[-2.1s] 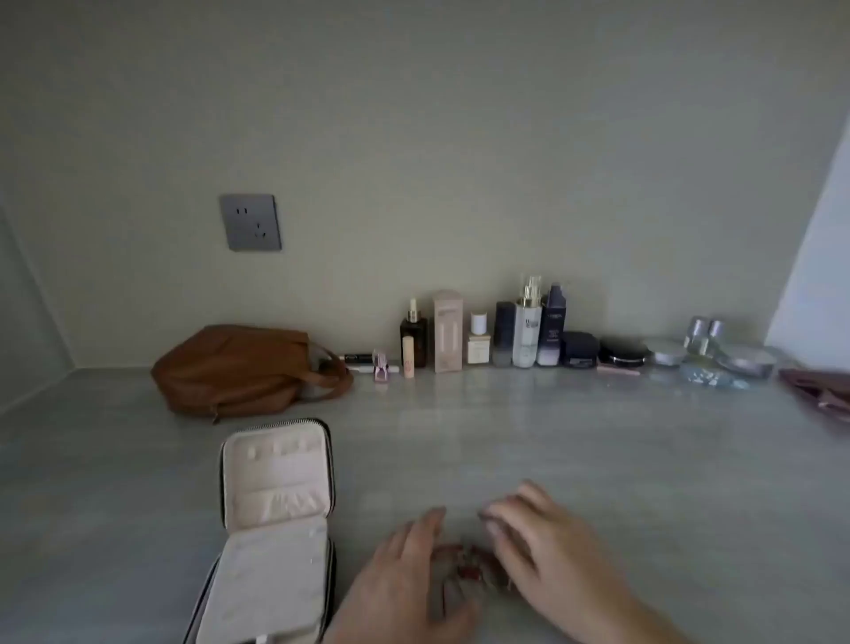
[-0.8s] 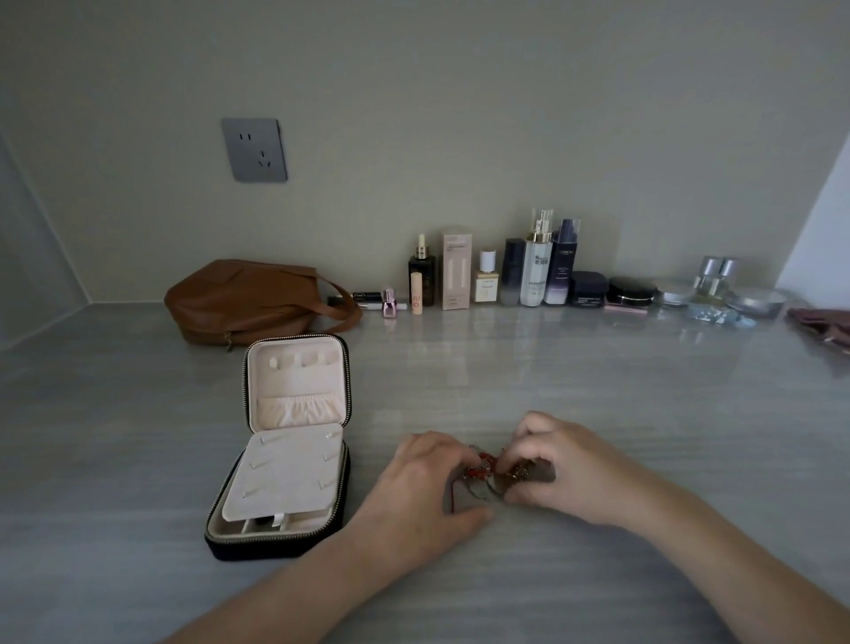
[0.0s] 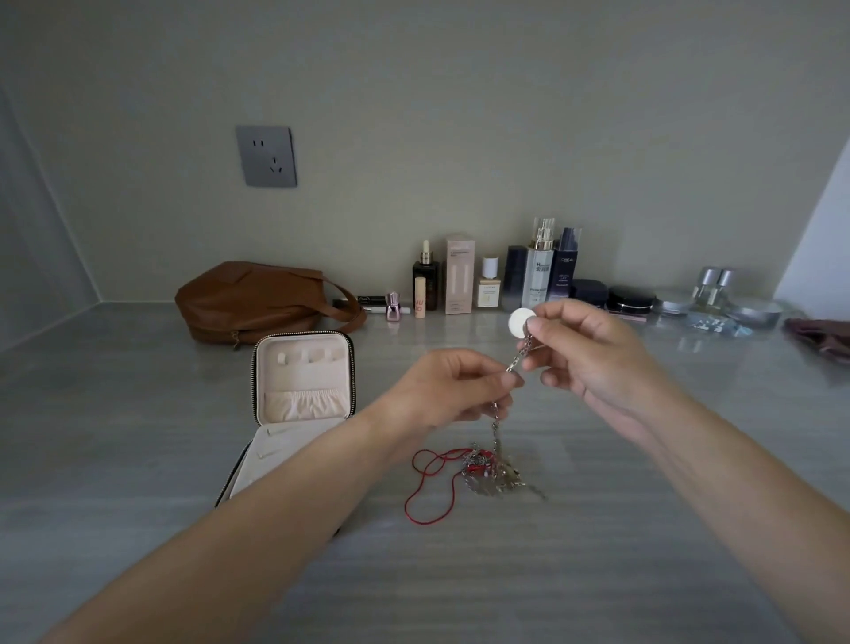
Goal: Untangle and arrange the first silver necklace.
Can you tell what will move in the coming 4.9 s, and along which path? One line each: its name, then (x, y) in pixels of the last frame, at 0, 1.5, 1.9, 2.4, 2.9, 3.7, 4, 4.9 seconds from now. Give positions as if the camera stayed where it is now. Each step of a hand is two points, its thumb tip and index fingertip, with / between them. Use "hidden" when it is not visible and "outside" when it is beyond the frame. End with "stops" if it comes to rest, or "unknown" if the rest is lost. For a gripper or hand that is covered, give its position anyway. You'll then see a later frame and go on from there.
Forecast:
silver necklace with round pendant: (506, 378) (477, 345) (502, 325) (518, 304) (529, 292) (538, 329) (545, 325) (539, 379)
gold necklace with dark heart charm: (502, 475) (502, 475) (502, 475) (502, 475) (515, 444) (522, 453) (523, 459) (537, 494)
black jewelry box with cream lining: (295, 428) (300, 381) stops
left hand: (521, 384)/(524, 384) (490, 316)/(498, 318) (505, 340)/(508, 349) (493, 348)/(506, 362) (520, 416)/(539, 415) (536, 425)/(545, 416) (530, 428)/(538, 400) (510, 378)/(513, 381)
right hand: (523, 322)/(519, 324) (515, 277)/(513, 275) (521, 216)/(522, 220) (537, 159)/(537, 170) (537, 137)/(541, 144) (537, 196)/(539, 202) (561, 172)/(563, 179) (523, 295)/(525, 308)

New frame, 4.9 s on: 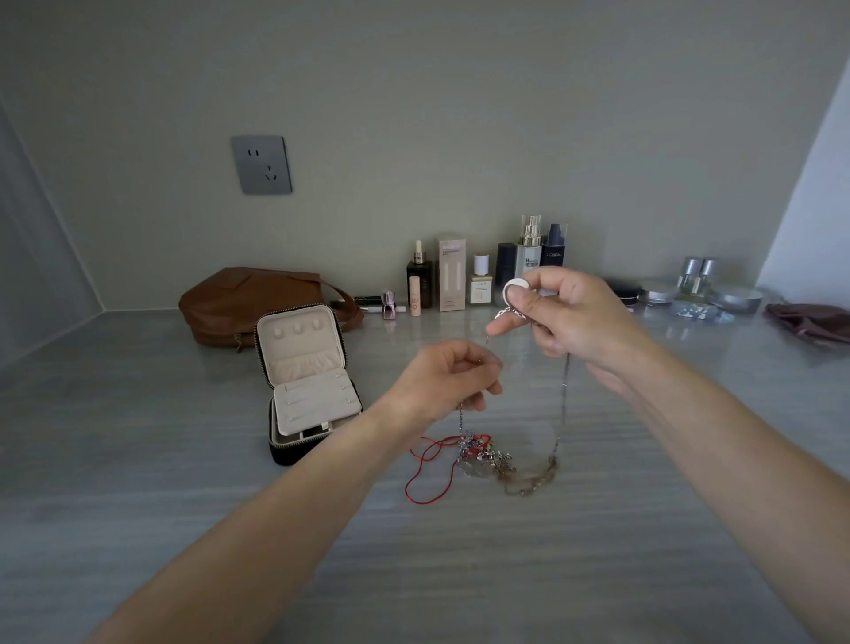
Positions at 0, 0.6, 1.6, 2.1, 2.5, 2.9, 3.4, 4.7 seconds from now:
silver necklace with round pendant: (525, 365) (526, 327) (516, 405) (505, 415) (512, 377) (474, 282) (460, 289) (507, 356)
gold necklace with dark heart charm: (525, 475) (525, 475) (488, 427) (482, 431) (482, 452) (481, 461) stops
left hand: (499, 366)/(501, 369) (547, 447)/(553, 433) (499, 408)/(487, 366) (485, 403)/(472, 361) (484, 431)/(481, 382) (509, 407)/(490, 401) (486, 301)/(505, 308) (413, 358)/(426, 375)
right hand: (507, 288)/(509, 301) (503, 211)/(508, 224) (497, 365)/(505, 355) (489, 410)/(500, 389) (507, 310)/(512, 314) (457, 167)/(469, 173) (456, 187)/(444, 197) (589, 342)/(594, 341)

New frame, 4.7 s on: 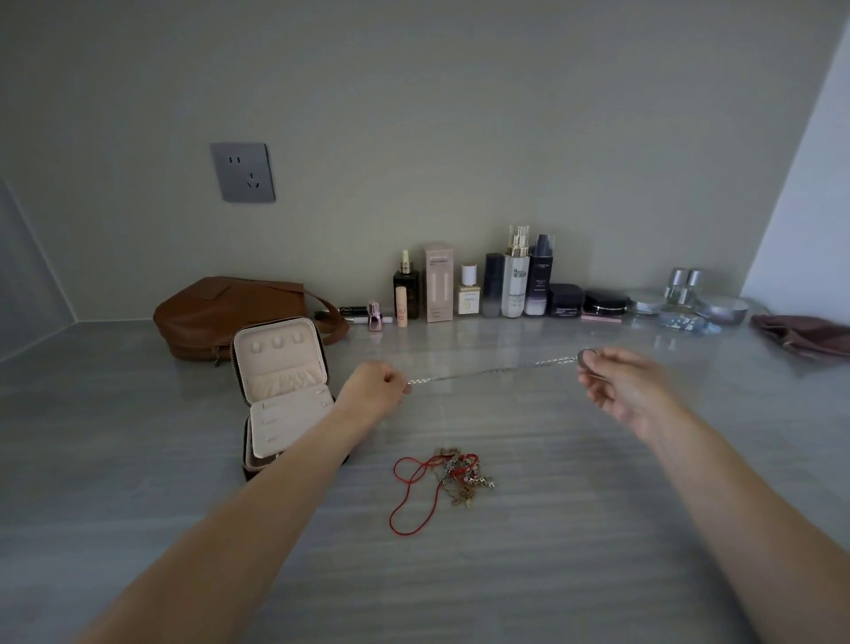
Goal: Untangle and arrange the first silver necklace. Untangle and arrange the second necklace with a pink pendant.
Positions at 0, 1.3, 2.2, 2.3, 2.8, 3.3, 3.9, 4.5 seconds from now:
silver necklace with round pendant: (494, 370) (515, 413) (501, 410) (500, 408) (494, 410) (490, 414) (479, 420) (479, 420)
left hand: (398, 373)/(411, 391) (461, 417)/(459, 405) (438, 371)/(432, 377) (435, 370)/(430, 379) (421, 392)/(418, 390) (408, 422)/(399, 411) (460, 465)/(455, 458) (434, 451)/(443, 436)
right hand: (578, 356)/(583, 355) (566, 387)/(570, 387) (578, 395)/(575, 390) (577, 396)/(574, 389) (579, 397)/(578, 394) (578, 398)/(585, 388) (473, 436)/(469, 430) (464, 496)/(455, 470)

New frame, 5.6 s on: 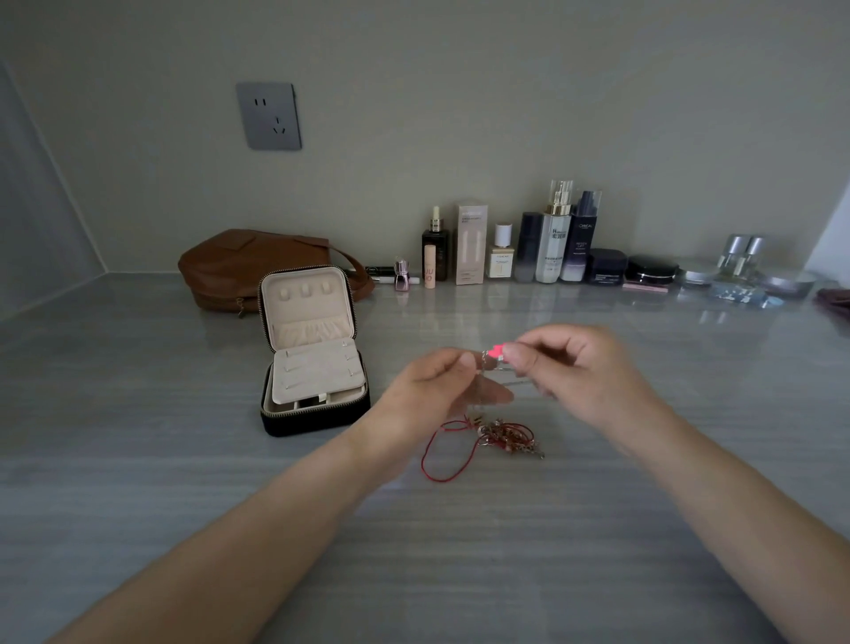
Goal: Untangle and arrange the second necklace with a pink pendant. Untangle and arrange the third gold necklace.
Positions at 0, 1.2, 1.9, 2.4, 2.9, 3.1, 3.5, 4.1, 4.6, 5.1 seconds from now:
chain necklace with pink pendant: (487, 365) (498, 309) (504, 245) (515, 212) (541, 197) (552, 214) (548, 263) (522, 344) (520, 353) (509, 349)
left hand: (475, 358)/(503, 367) (491, 267)/(503, 267) (505, 175)/(512, 172) (543, 164)/(564, 202) (499, 261)/(505, 296) (474, 280)/(477, 309) (447, 265)/(447, 289) (421, 329)/(394, 344) (425, 339)/(407, 324) (422, 343)/(423, 340)
right hand: (498, 348)/(499, 362) (503, 226)/(494, 244) (548, 80)/(544, 94) outside/(561, 3) outside/(662, 2) (710, 72)/(699, 79) (680, 238)/(680, 240) (643, 341)/(645, 366) (639, 347)/(638, 361) (587, 346)/(588, 350)

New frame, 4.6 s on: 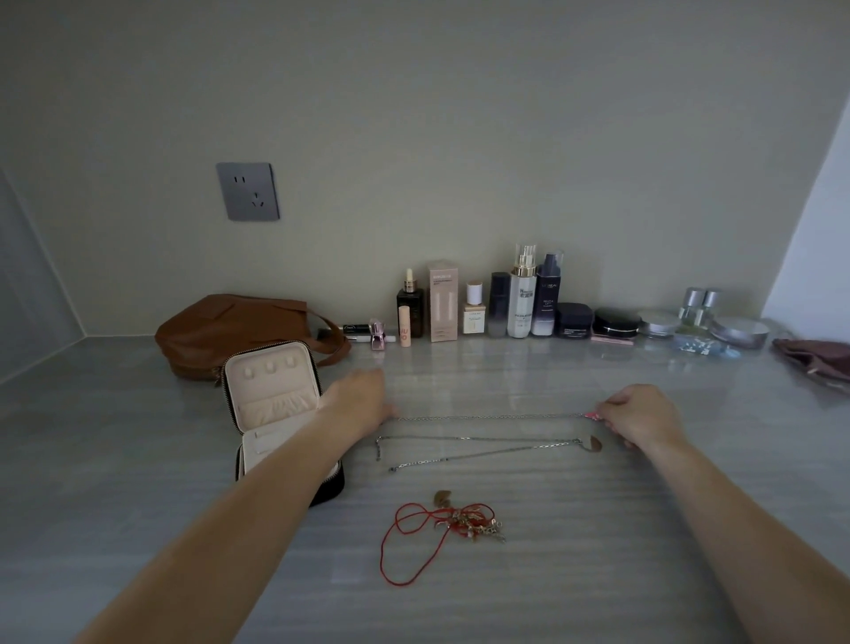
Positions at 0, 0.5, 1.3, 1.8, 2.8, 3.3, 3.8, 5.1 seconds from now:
chain necklace with pink pendant: (489, 418) (475, 421) (459, 479) stops
gold necklace with dark heart charm: (469, 522) (469, 522) (469, 518) (467, 515) (460, 510) (448, 487) (452, 470) (459, 510)
red cord necklace: (422, 536) (422, 536) (417, 555) (399, 598) stops
left hand: (396, 406)/(380, 391) (392, 413)/(394, 409) (425, 462)/(425, 469) (472, 497)/(469, 473) (460, 473)/(473, 486) (418, 427)/(422, 448) (398, 407)/(408, 432) (458, 461)/(467, 476)
right hand: (602, 409)/(601, 424) (550, 414)/(551, 418) (475, 492)/(478, 505) (479, 453)/(478, 471) (461, 475)/(451, 477) (484, 471)/(489, 476) (495, 445)/(503, 454) (474, 512)/(461, 479)

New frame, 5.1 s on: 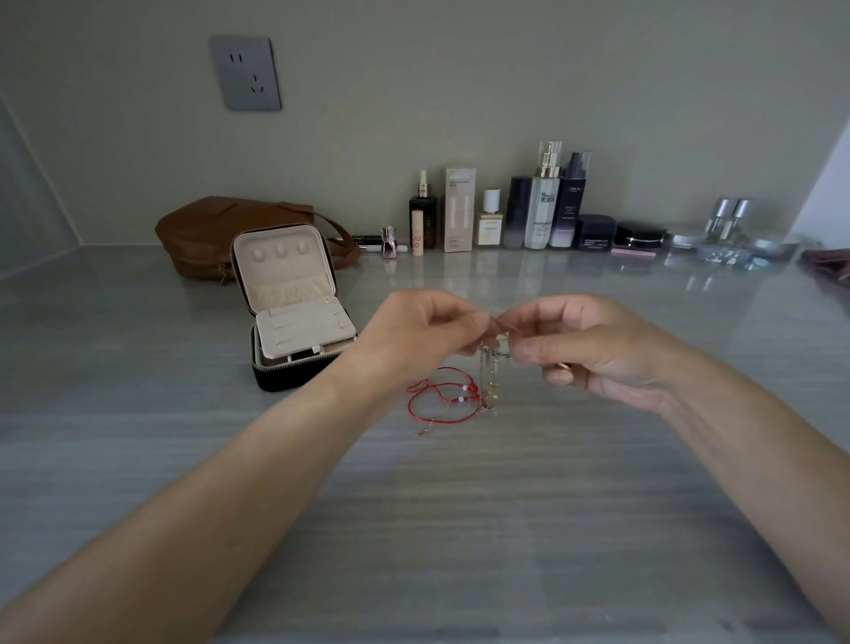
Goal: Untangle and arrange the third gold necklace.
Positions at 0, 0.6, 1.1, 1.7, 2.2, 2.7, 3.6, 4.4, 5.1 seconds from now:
gold necklace with dark heart charm: (491, 359) (472, 333) (497, 358) (470, 359) (478, 343) (472, 356) (479, 383) stops
left hand: (490, 314)/(500, 326) (450, 279)/(452, 305) (503, 350)/(493, 370) (463, 274)/(448, 299) (490, 333)/(499, 321) (475, 367)/(489, 346) (486, 356)/(490, 337) (462, 336)/(479, 333) (481, 365)/(489, 362)
right hand: (506, 363)/(492, 335) (523, 330)/(517, 336) (555, 267)/(552, 278) (510, 274)/(523, 286) (503, 191)/(508, 202) (530, 257)/(539, 269) (488, 389)/(494, 379) (512, 376)/(513, 380) (530, 349)/(539, 349)

